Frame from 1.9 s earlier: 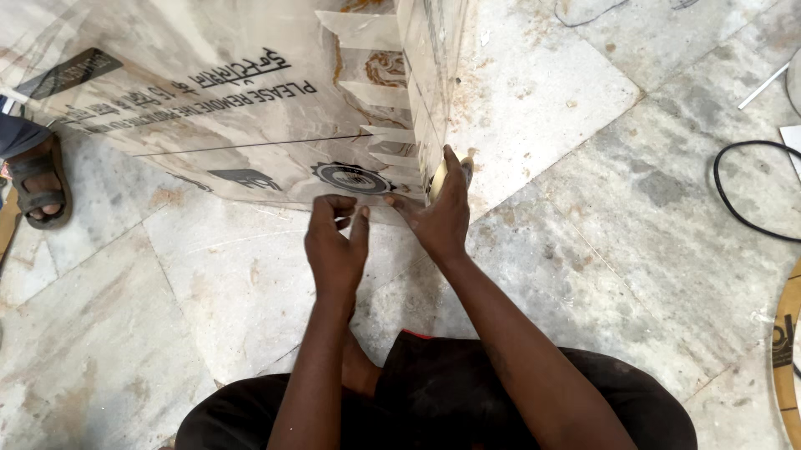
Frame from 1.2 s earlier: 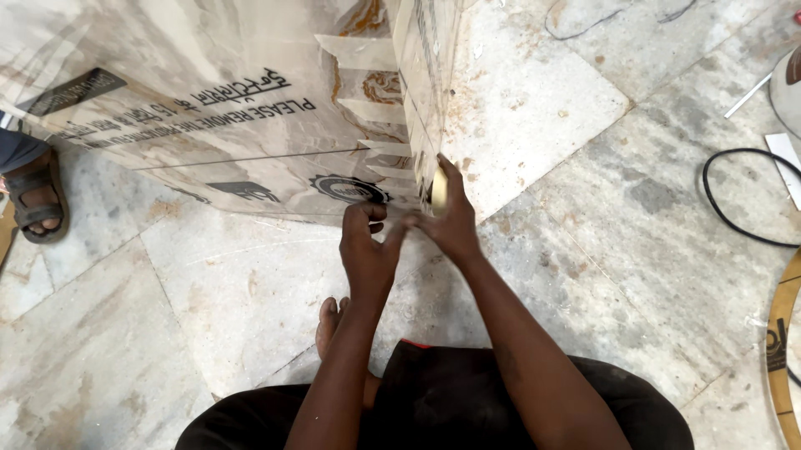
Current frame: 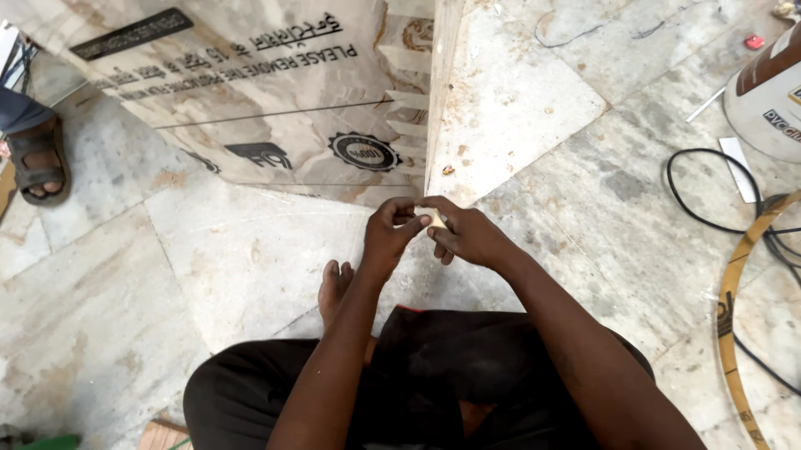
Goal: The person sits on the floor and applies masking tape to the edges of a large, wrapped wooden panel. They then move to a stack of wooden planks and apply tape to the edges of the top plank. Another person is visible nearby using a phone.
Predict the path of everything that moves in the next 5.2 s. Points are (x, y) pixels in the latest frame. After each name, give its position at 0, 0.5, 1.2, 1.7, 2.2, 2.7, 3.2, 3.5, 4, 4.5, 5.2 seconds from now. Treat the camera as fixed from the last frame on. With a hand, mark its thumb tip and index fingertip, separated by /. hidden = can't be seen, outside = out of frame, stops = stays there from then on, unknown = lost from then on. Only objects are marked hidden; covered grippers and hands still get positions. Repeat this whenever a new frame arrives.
roll of cream masking tape: (437, 222) (458, 224) (469, 211) (469, 204) (473, 203) (477, 201) (472, 185) (469, 175) (464, 158) (467, 175) (472, 198)
left hand: (427, 218)/(416, 205) (419, 213)/(416, 213) (415, 209)/(413, 206) (409, 203)/(404, 201) (408, 202)/(403, 203) (409, 201)/(400, 205) (407, 241)/(412, 231) (424, 245)/(434, 212) (427, 214)/(434, 189) (426, 217)/(434, 194) (441, 256)/(413, 222)
right hand: (429, 231)/(418, 205) (434, 249)/(427, 204) (437, 234)/(448, 200) (439, 217)/(443, 194) (442, 213)/(446, 203) (443, 209)/(448, 209) (440, 202)/(450, 191) (446, 194)/(453, 185) (450, 179)/(446, 175) (456, 172)/(452, 180) (457, 202)/(475, 177)

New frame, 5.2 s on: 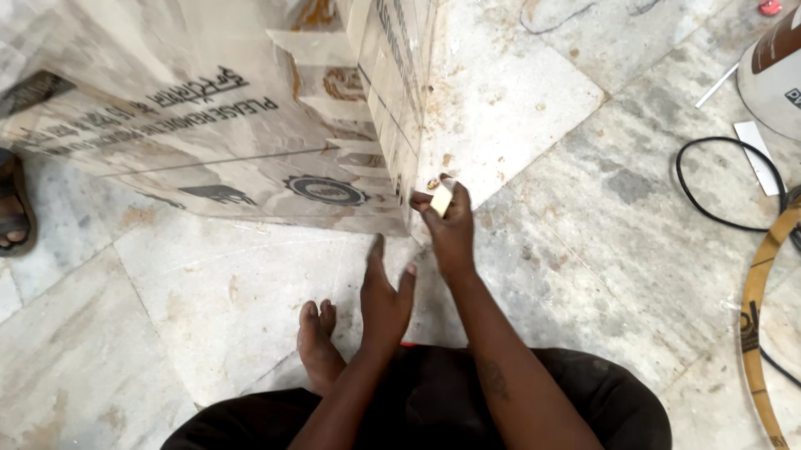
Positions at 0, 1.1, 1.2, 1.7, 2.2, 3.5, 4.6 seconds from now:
roll of cream masking tape: (441, 200) (426, 203) (432, 196) (445, 217) (403, 271) (423, 239) (429, 235)
left hand: (413, 266)/(380, 234) (386, 234)/(370, 245) (381, 232)/(371, 247) (333, 232)/(346, 236) (395, 261)/(387, 241) (362, 246)/(354, 246) (356, 253)/(326, 256)
right hand: (425, 206)/(441, 177) (403, 204)/(426, 181) (411, 186)/(432, 176) (445, 192)/(448, 181) (397, 287)/(382, 250) (391, 254)/(397, 232) (396, 250)/(402, 239)

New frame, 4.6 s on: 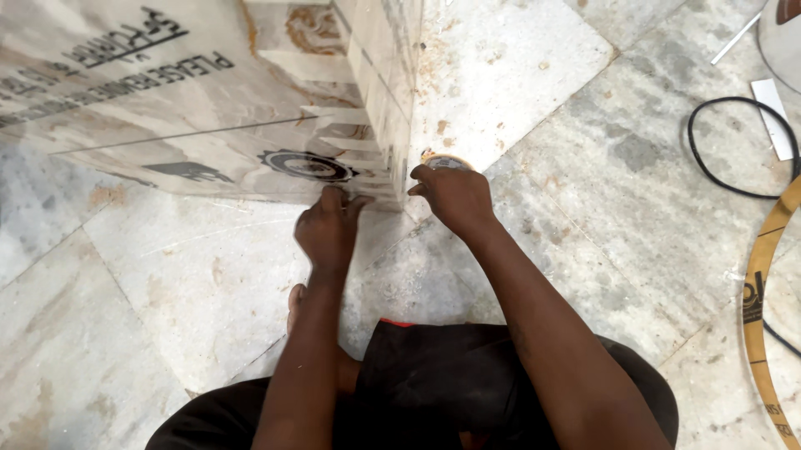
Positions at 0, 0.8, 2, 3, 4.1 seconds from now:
roll of cream masking tape: (446, 171) hidden (447, 156) (437, 151) (442, 225)
left hand: (369, 197)/(339, 202) (405, 239)/(412, 201) (422, 232)/(393, 241) (403, 226)/(371, 227) (411, 222)/(406, 220)
right hand: (412, 190)/(416, 179) (420, 172)/(421, 165) (419, 199)/(445, 128) (415, 195)/(433, 128) (423, 252)/(415, 208)

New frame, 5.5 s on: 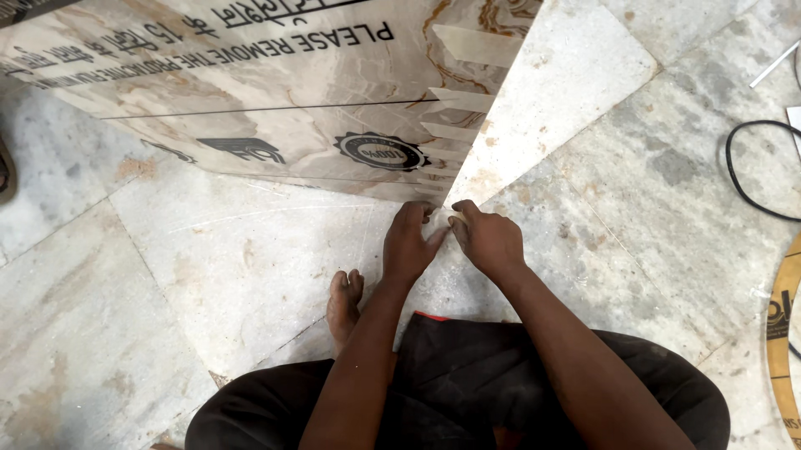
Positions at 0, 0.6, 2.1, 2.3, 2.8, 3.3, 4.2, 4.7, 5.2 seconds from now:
roll of cream masking tape: (466, 221) (481, 212) (491, 182) (489, 182) (492, 175) (505, 146) (441, 273) (484, 250) hidden
left hand: (446, 230)/(429, 209) (418, 208)/(413, 207) (438, 274)/(444, 249) (447, 275)/(453, 239) (440, 255)/(454, 221) (424, 238)/(426, 213) (429, 266)/(423, 253) (404, 242)/(403, 239) (413, 254)/(406, 239)
right hand: (452, 221)/(460, 210) (448, 219)/(454, 202) (455, 204)/(460, 200) (458, 201)/(459, 198) (457, 201)/(451, 194) (495, 149)/(504, 125) (439, 291)/(443, 237) (468, 250)/(471, 246) (472, 267)/(478, 262)

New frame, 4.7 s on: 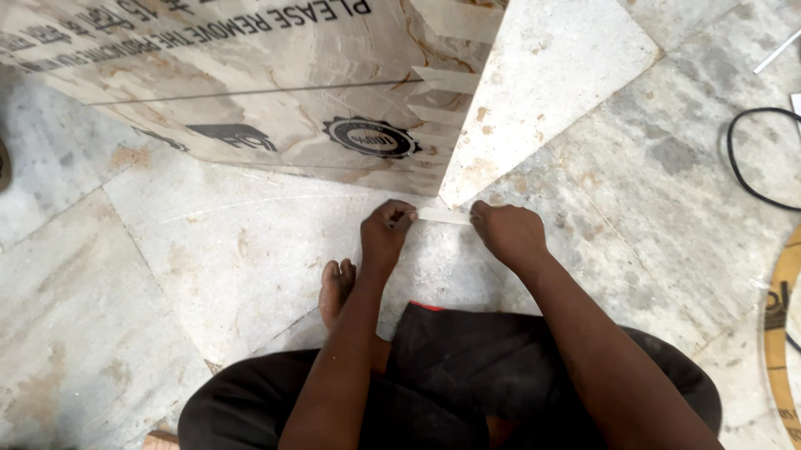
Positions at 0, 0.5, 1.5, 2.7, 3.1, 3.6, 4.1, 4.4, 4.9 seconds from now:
roll of cream masking tape: (491, 220) hidden hidden (517, 210) (521, 202) (514, 183) (504, 172) stops
left hand: (412, 213)/(411, 211) (420, 225)/(413, 211) (417, 208)/(411, 206) (418, 209)/(409, 213) (421, 212)/(401, 220) (431, 212)/(408, 227) (453, 237)/(445, 231) (446, 249)/(457, 221) (451, 235)/(451, 208)
right hand: (475, 220)/(478, 217) (479, 237)/(485, 233) (468, 209)/(479, 207) (467, 199)/(477, 196) (471, 192)/(481, 191) (469, 177)/(471, 180) (462, 170)/(465, 174) (467, 178)/(467, 177) (460, 189)/(459, 176)

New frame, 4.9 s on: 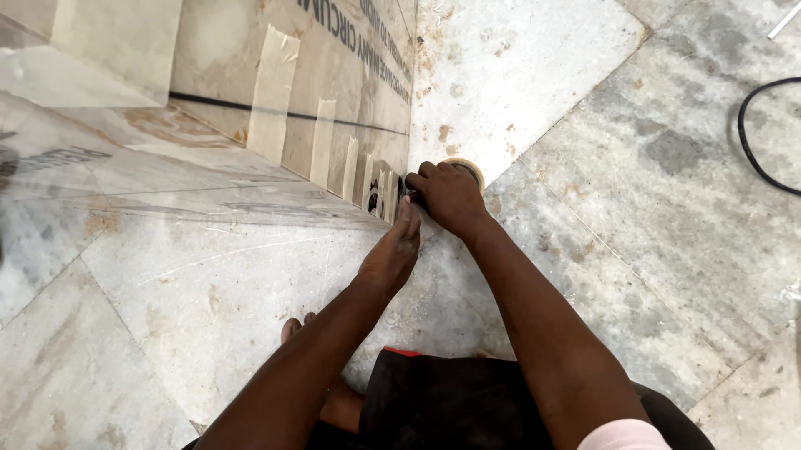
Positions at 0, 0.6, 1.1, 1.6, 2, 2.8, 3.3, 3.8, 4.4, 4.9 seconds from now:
roll of cream masking tape: (462, 177) (459, 171) (456, 171) (472, 113) (497, 40) (493, 57) (492, 49) (487, 45) (436, 146) (440, 130)
left hand: (403, 248)/(404, 218) (400, 245)/(406, 212) (404, 238)/(403, 210) (394, 231)/(399, 199) (400, 173)/(393, 151) (407, 148)/(395, 134) (405, 197)/(400, 184) (429, 192)/(424, 189) (356, 167)/(324, 193) (168, 6)/outside
right hand: (413, 197)/(412, 183) (413, 197)/(416, 193) (412, 190)/(414, 191) (459, 113)/(472, 96) (477, 43)/outside (479, 40)/outside (473, 49)/(521, 4) (467, 46)/outside (421, 171)/(446, 106) (412, 149)/(461, 56)

